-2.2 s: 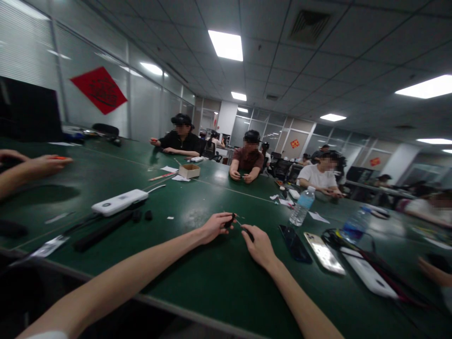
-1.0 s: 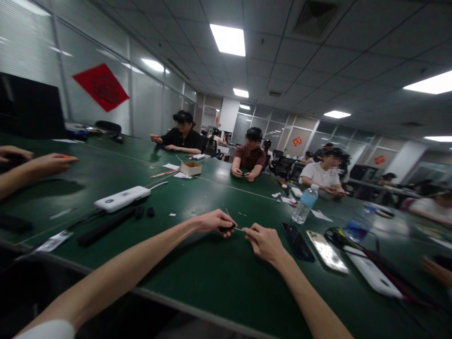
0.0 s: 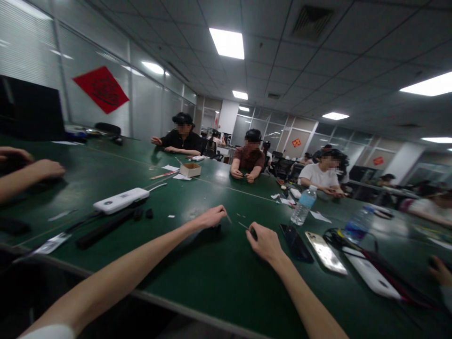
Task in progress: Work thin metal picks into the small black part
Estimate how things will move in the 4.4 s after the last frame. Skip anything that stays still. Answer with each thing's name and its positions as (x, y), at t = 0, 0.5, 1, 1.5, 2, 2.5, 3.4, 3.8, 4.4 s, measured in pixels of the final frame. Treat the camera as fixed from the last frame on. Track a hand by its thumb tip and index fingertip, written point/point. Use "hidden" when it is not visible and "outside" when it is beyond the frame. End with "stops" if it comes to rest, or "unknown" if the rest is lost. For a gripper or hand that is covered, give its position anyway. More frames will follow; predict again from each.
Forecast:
small black plastic part: (218, 224) (228, 224) (240, 229) (237, 229) (240, 229) (238, 226) (240, 229) stops
left hand: (227, 214)/(226, 215) (237, 228)/(234, 228) (243, 227)/(240, 230) (238, 218)/(237, 230) (240, 224)/(243, 228) (241, 229)/(241, 224) stops
right hand: (250, 232)/(251, 233) (245, 230)/(245, 232) stops

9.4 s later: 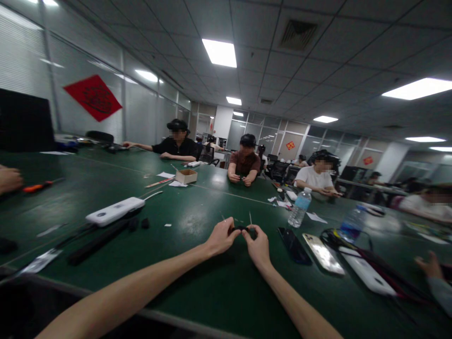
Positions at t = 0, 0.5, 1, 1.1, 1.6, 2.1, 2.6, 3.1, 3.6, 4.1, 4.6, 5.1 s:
small black plastic part: (240, 228) (240, 230) (238, 234) (238, 236) (238, 231) (237, 231) (230, 226) stops
thin metal pick with dark green handle: (251, 229) (253, 231) (249, 230) (249, 232) (251, 230) (248, 231) (247, 234) (245, 238) (246, 240) (246, 243) stops
left hand: (239, 230)/(235, 232) (236, 230)/(233, 232) (236, 234)/(232, 235) (236, 234)/(232, 235) (238, 234)/(233, 231) (238, 233)/(233, 229) (231, 221)/(232, 219) (230, 220)/(233, 220) (232, 223)/(234, 222) (234, 230)/(236, 224) (233, 227)/(236, 223) (233, 226)/(236, 221)
right hand: (247, 230)/(248, 228) (246, 232)/(246, 231) (243, 233)/(243, 235) (242, 234)/(243, 236) (245, 232)/(245, 234) (243, 234)/(243, 237) (245, 235)/(244, 236) (245, 241)/(242, 239) (245, 241)/(243, 238) (244, 242)/(242, 248) (245, 240)/(239, 247) (246, 238)/(239, 246)

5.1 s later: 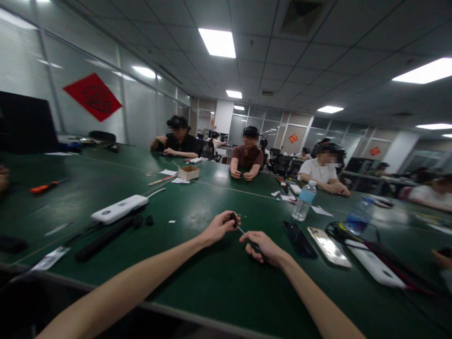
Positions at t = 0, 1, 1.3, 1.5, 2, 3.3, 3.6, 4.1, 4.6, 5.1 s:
small black plastic part: (233, 219) (234, 220) (233, 221) (233, 220) (233, 221) (227, 223) (226, 222) (226, 221) (227, 221) (231, 230)
left hand: (235, 221)/(238, 217) (236, 220)/(239, 217) (236, 220)/(238, 217) (236, 221)/(238, 218) (236, 221)/(238, 218) (227, 212)/(235, 221) (224, 211)/(235, 221) (225, 210)/(237, 223) (224, 210)/(237, 222) (235, 216)/(236, 223)
right hand: (249, 233)/(242, 241) (249, 233)/(242, 242) (248, 233)/(242, 241) (247, 236)/(242, 242) (246, 237)/(242, 242) (246, 238)/(242, 233) (246, 238)/(241, 232) (247, 238)/(242, 232) (248, 238)/(245, 236) (243, 235)/(248, 238)

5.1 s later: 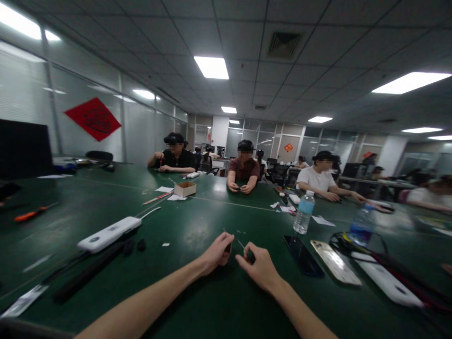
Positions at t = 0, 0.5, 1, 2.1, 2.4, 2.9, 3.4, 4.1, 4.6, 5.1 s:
small black plastic part: (228, 248) (240, 244) (241, 241) (243, 240) (243, 239) (244, 238) (242, 239) (243, 244) stops
thin metal pick with dark green handle: (247, 251) (250, 246) (257, 240) (259, 241) (260, 240) (262, 240) (257, 240) (259, 242) (257, 242) (253, 244)
left hand: (232, 233)/(233, 239) (238, 239)/(239, 246) (237, 241)/(239, 241) (239, 237)/(243, 238) (239, 237)/(243, 238) (239, 238)/(244, 238) (237, 238)/(241, 237) (244, 249)/(243, 242) (243, 253)/(241, 238) (241, 245)/(241, 239)
right hand: (240, 254)/(246, 256) (246, 248)/(244, 245) (250, 243)/(247, 243) (252, 237)/(248, 241) (251, 238)/(249, 241) (252, 238)/(249, 241) (252, 239)/(248, 243) (251, 240)/(248, 245) (248, 248)/(248, 242) (250, 250)/(249, 244)

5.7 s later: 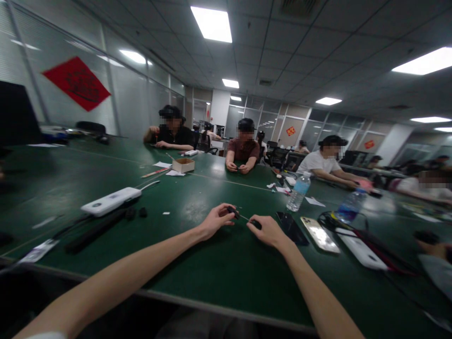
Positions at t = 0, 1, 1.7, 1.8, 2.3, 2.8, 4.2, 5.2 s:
left hand: (235, 214)/(235, 209) (233, 213)/(237, 210) (229, 210)/(232, 210) (229, 209)/(232, 209) (230, 209)/(233, 208) (228, 207)/(232, 204) (229, 214)/(233, 201) (230, 216)/(234, 208)
right hand: (251, 224)/(250, 224) (250, 224)/(249, 225) (243, 224)/(241, 228) (243, 223)/(240, 228) (244, 220)/(239, 228) (243, 223)/(241, 231) (245, 225)/(240, 221) (245, 227)/(239, 225)

